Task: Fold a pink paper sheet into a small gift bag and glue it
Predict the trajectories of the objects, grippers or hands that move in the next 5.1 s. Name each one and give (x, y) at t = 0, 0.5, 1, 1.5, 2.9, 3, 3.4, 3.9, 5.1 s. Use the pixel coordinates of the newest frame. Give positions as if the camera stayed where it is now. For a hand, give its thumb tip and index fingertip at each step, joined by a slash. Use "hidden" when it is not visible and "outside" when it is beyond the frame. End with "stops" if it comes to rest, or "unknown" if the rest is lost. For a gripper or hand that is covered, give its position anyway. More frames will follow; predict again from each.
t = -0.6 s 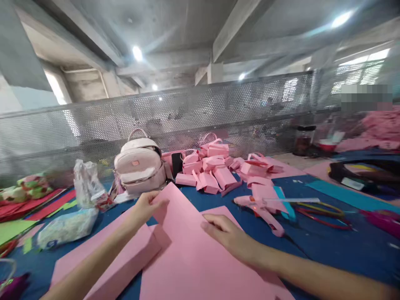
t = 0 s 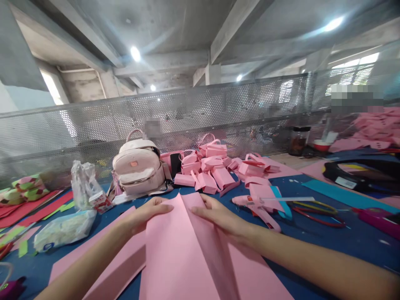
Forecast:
pink paper sheet with creases: (186, 253) (186, 260) (183, 251) (162, 257) (199, 269) (197, 266) (197, 257) (197, 253) (193, 255)
left hand: (176, 209)/(175, 215) (177, 223)/(175, 225) (174, 212)/(175, 212) (154, 226)/(147, 229) (149, 254)/(155, 230) (156, 242)/(158, 222) (160, 240)/(156, 229) (155, 227)/(156, 229) (175, 249)/(185, 230)
right hand: (190, 207)/(187, 199) (201, 229)/(196, 211) (196, 204)/(198, 207) unknown

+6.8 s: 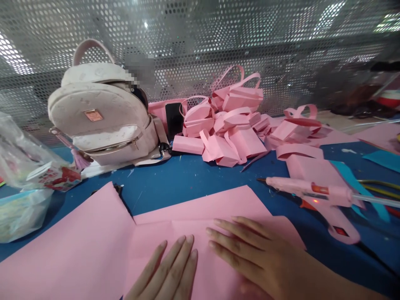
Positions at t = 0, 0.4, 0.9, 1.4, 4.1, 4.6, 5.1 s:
pink paper sheet with creases: (205, 265) (204, 265) (204, 265) (204, 264) (223, 278) (217, 282) (220, 295)
right hand: (233, 276)/(207, 248) (228, 276)/(204, 251) (230, 277)/(206, 246) (229, 277)/(207, 246) outside/(217, 274) outside/(217, 267) (212, 257)/(197, 235)

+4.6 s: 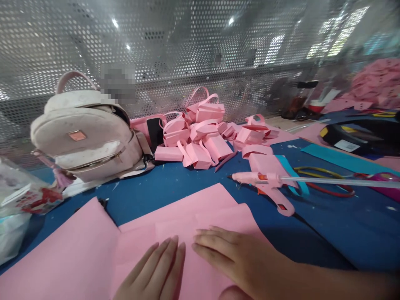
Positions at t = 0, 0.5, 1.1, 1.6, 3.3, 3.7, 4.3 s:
pink paper sheet with creases: (191, 262) (194, 273) (194, 284) (194, 285) (196, 281) (195, 290) (200, 272)
left hand: (180, 290)/(183, 249) outside/(182, 246) outside/(181, 250) outside/(182, 250) outside/(184, 251) (162, 263)/(177, 260) (156, 258)/(161, 232)
right hand: outside/(189, 249) (188, 244)/(176, 229) (160, 237)/(134, 231) (147, 231)/(119, 233) (272, 225)/(242, 206) unknown

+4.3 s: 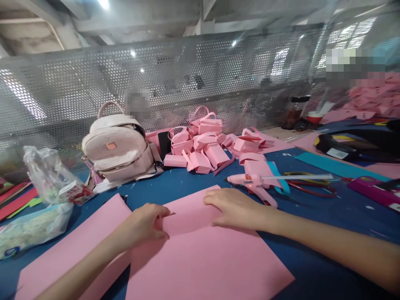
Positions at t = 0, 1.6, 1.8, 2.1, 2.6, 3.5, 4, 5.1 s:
pink paper sheet with creases: (197, 246) (174, 243) (178, 228) (185, 234) (192, 250) (190, 234) (191, 229) (191, 230)
left hand: (164, 235)/(168, 218) (152, 217)/(161, 221) (145, 228)/(155, 211) outside/(193, 249) outside/(220, 291) (192, 260)/(206, 245) (174, 229)/(183, 209) (172, 231)/(183, 211)
right hand: (214, 222)/(211, 211) (227, 255)/(239, 262) (222, 246)/(210, 240) (220, 226)/(198, 203) (220, 202)/(203, 201) (219, 209)/(201, 209) (212, 210)/(205, 215) (216, 217)/(199, 207)

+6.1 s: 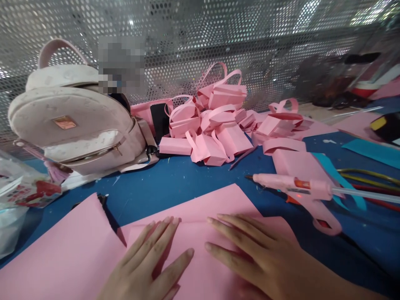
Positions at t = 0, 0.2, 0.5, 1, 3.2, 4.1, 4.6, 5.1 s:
pink paper sheet with creases: (201, 262) (201, 263) (201, 263) (199, 262) (198, 269) (204, 290) outside outside
left hand: (165, 266)/(192, 248) (164, 265)/(192, 249) (166, 268)/(192, 250) (168, 269)/(188, 246) outside/(190, 257) outside/(207, 284) outside outside
right hand: (234, 276)/(206, 246) (234, 278)/(207, 247) (233, 276)/(206, 239) (235, 277)/(206, 240) (233, 281)/(202, 252) outside/(196, 248) (182, 273)/(168, 244) (143, 260)/(130, 239)

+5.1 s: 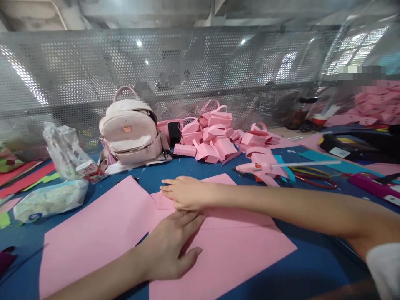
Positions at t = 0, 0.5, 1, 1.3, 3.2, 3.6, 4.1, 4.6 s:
pink paper sheet with creases: (206, 222) (208, 221) (207, 224) (204, 222) (224, 214) (231, 210) (226, 214) (218, 226)
right hand: (172, 201)/(162, 195) (169, 204)/(162, 193) (214, 199)/(204, 189) (233, 199)/(223, 189) unknown

